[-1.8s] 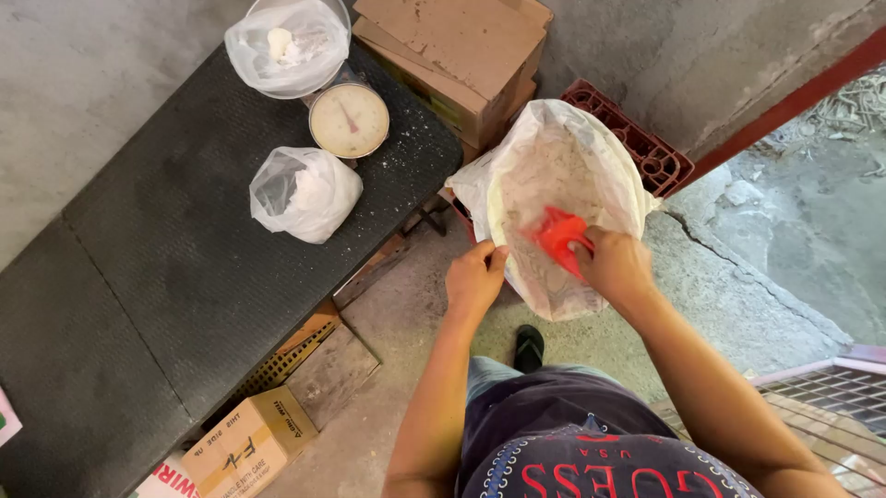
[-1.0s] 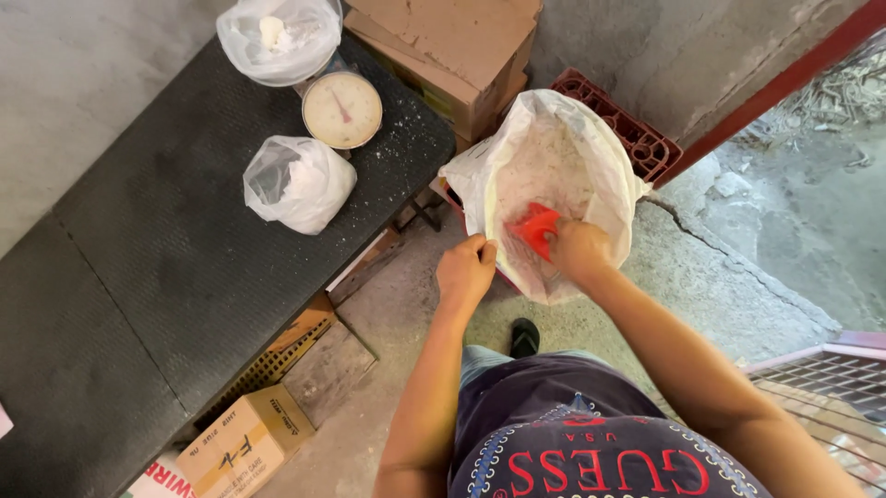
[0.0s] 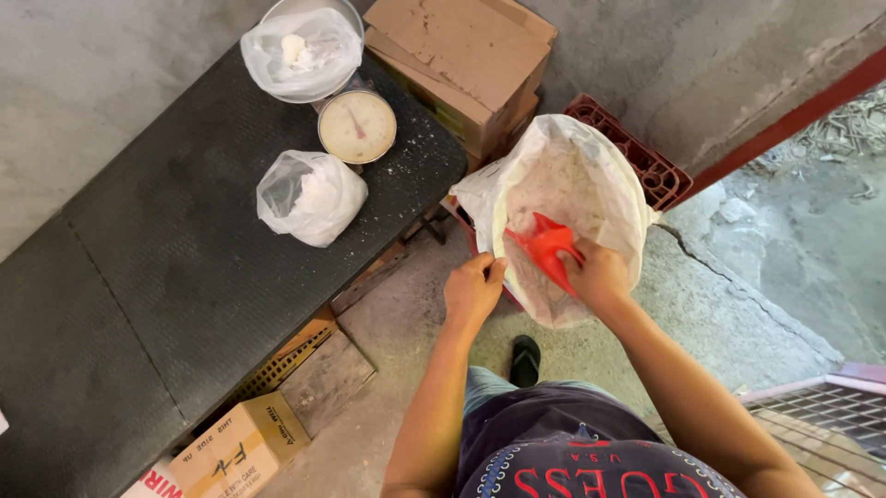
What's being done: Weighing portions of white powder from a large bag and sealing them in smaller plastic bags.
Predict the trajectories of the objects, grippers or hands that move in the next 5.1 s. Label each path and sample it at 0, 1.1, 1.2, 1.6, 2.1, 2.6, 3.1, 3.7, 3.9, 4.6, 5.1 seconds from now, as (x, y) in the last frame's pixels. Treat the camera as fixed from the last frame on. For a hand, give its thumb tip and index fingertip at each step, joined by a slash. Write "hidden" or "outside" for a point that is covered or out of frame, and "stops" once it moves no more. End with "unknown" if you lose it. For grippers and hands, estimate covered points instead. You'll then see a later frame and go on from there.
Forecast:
red plastic scoop: (548, 249) (405, 116) (362, 84) (295, 37) (279, 28) (333, 54) (551, 181) (547, 220) (537, 211) (514, 222) (530, 234)
left hand: (504, 260)/(496, 271) (285, 128)/(273, 104) (243, 103)/(230, 75) (250, 45)/(271, 36) (268, 46)/(280, 20) (206, 92)/(189, 56) (422, 219)/(414, 192) (483, 246)/(467, 246) (476, 245)/(466, 247) (475, 247)/(463, 248) (476, 252)/(464, 254)
right hand: (562, 253)/(573, 248) (431, 118)/(451, 106) (387, 82)/(408, 73) (297, 26)/(306, 7) (288, 14)/(295, 7) (345, 41)/(367, 31) (579, 183)/(593, 181) (564, 236)/(576, 228) (560, 229)/(566, 226) (523, 236)/(534, 230) (548, 247)/(556, 238)

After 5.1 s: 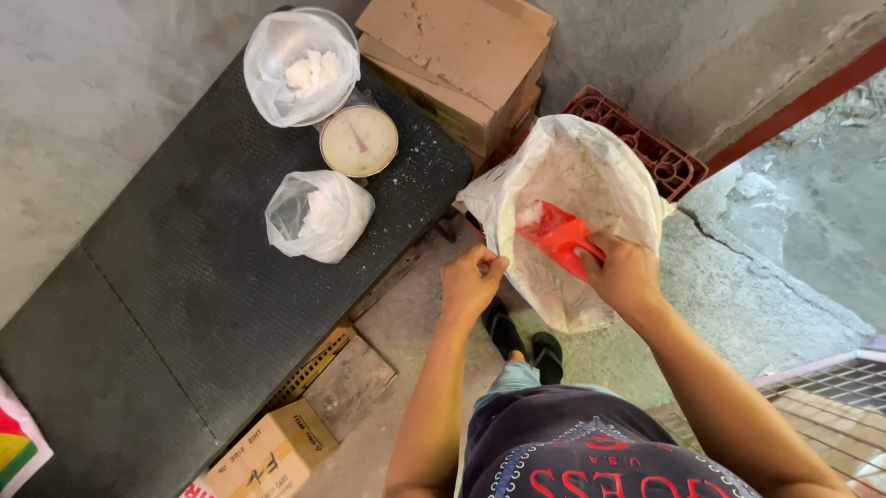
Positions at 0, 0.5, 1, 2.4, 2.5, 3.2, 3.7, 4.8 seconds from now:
red plastic scoop: (561, 238) (608, 245) (531, 200) (311, 59) (327, 69) (575, 196) (616, 262) (565, 237)
left hand: (506, 260)/(494, 263) (535, 263)/(524, 262) (420, 227)/(414, 219) (264, 125)/(217, 100) (274, 133)/(227, 107) (488, 258)/(455, 228) (541, 279)/(516, 246) (529, 267)/(508, 231)
right hand: (580, 251)/(588, 241) (643, 261)/(653, 246) (571, 204)/(579, 181) (325, 50)/(341, 35) (343, 58)/(359, 48) (614, 188)/(617, 189) (632, 269)/(649, 260) (577, 251)/(588, 252)

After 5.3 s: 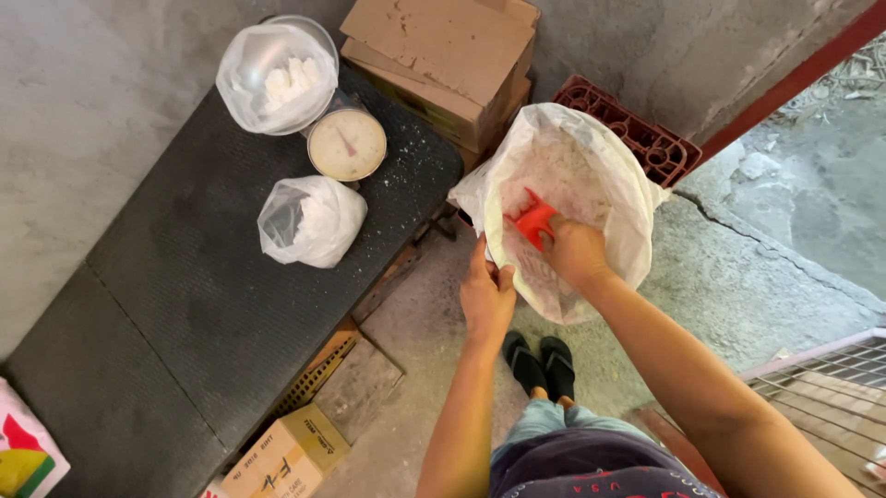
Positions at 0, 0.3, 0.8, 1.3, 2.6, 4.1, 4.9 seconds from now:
red plastic scoop: (534, 220) (551, 229) (590, 229) (613, 218) (238, 69) (601, 198) (558, 206)
left hand: (511, 269)/(483, 235) (509, 264)/(475, 234) (536, 260)/(491, 224) (531, 242)/(478, 205) (255, 139)/(224, 116) (493, 230)/(464, 196) (502, 251)/(476, 215)
right hand: (543, 236)/(556, 232) (568, 242)/(578, 235) (620, 245)/(632, 231) (648, 222)/(656, 218) (243, 64)/(248, 43) (631, 207)/(646, 197) (570, 220)/(586, 219)

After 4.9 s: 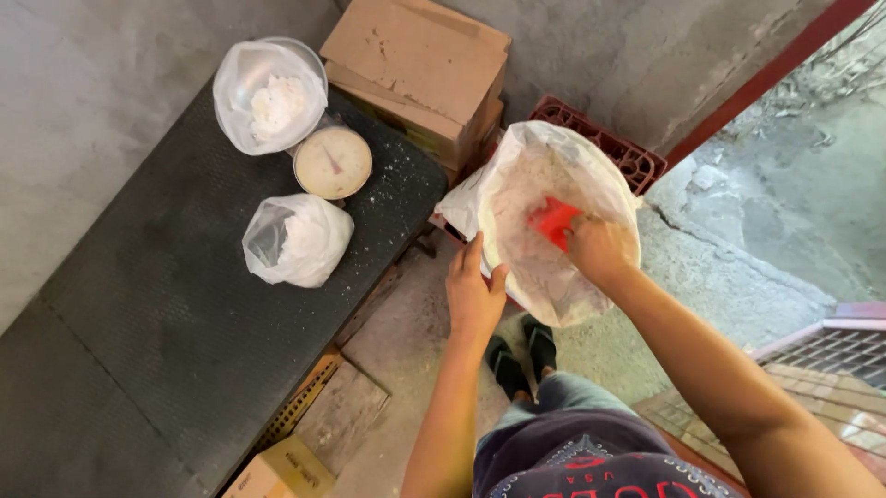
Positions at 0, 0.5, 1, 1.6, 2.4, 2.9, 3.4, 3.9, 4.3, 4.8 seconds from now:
red plastic scoop: (554, 221) (540, 225) (523, 235) (563, 242) (343, 99) (236, 87) (222, 78) (299, 91) (497, 159) (573, 234)
left hand: (505, 266)/(479, 232) (504, 264)/(479, 235) (500, 268)/(477, 240) (492, 245)/(472, 218) (267, 169)/(224, 135) (248, 154)/(220, 124) (238, 152)/(207, 128) (246, 179)/(208, 149) (415, 213)/(383, 176) (497, 259)/(473, 224)
right hand: (566, 234)/(581, 232) (550, 239)/(564, 235) (533, 242)/(542, 239) (590, 250)/(599, 241) (370, 91)/(383, 71) (250, 81)/(247, 65) (242, 70)/(248, 64) (324, 83)/(337, 67) (529, 158)/(541, 157) (594, 245)/(606, 235)

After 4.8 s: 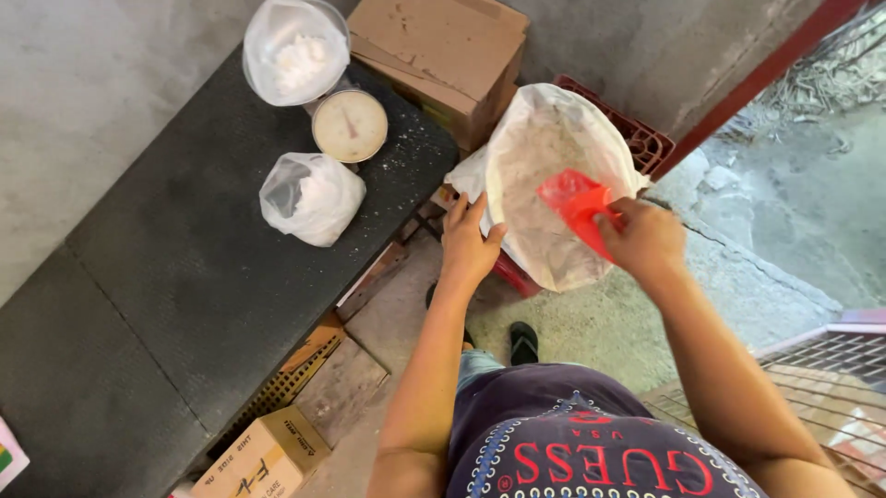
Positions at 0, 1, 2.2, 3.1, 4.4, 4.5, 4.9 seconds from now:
red plastic scoop: (580, 208) (538, 205) (544, 215) (504, 132) (264, 52) (271, 55) (262, 34)
left hand: (504, 228)/(483, 194) (505, 239)/(485, 205) (511, 241)/(480, 203) (400, 151)/(365, 114) (259, 91)/(242, 59) (259, 91)/(241, 59) (233, 93)/(197, 66)
right hand: (600, 219)/(612, 210) (545, 221)/(557, 218) (557, 217)/(567, 208) (535, 137)/(547, 126) (278, 44)/(281, 35) (279, 38)/(284, 35) (280, 23)/(284, 16)

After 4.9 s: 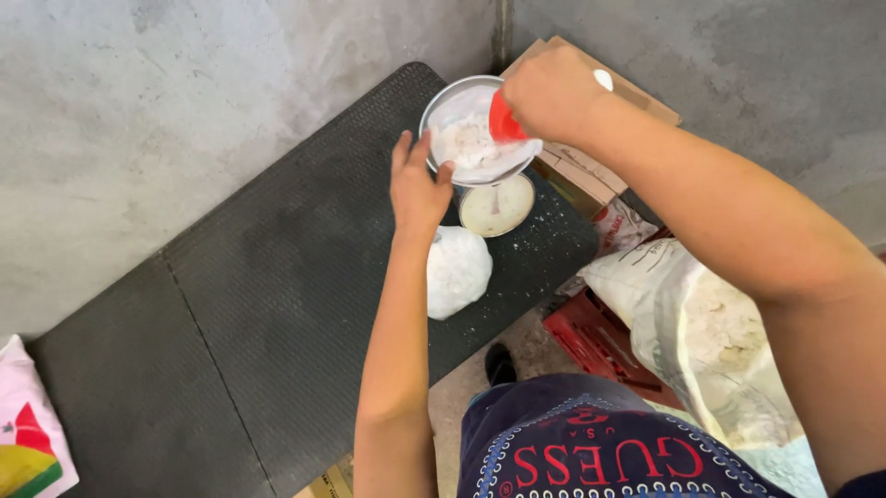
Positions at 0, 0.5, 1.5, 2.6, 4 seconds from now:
red plastic scoop: (505, 118) (687, 222) (747, 383) (718, 351) (636, 205)
left hand: (449, 165)/(423, 132) (596, 282)/(575, 244) (715, 389)/(703, 347) (707, 387)/(700, 352) (539, 244)/(521, 208)
right hand: (531, 112)/(536, 106) (728, 230)/(745, 218) (766, 400)/(774, 397) (734, 370)/(743, 371) (671, 220)/(685, 208)

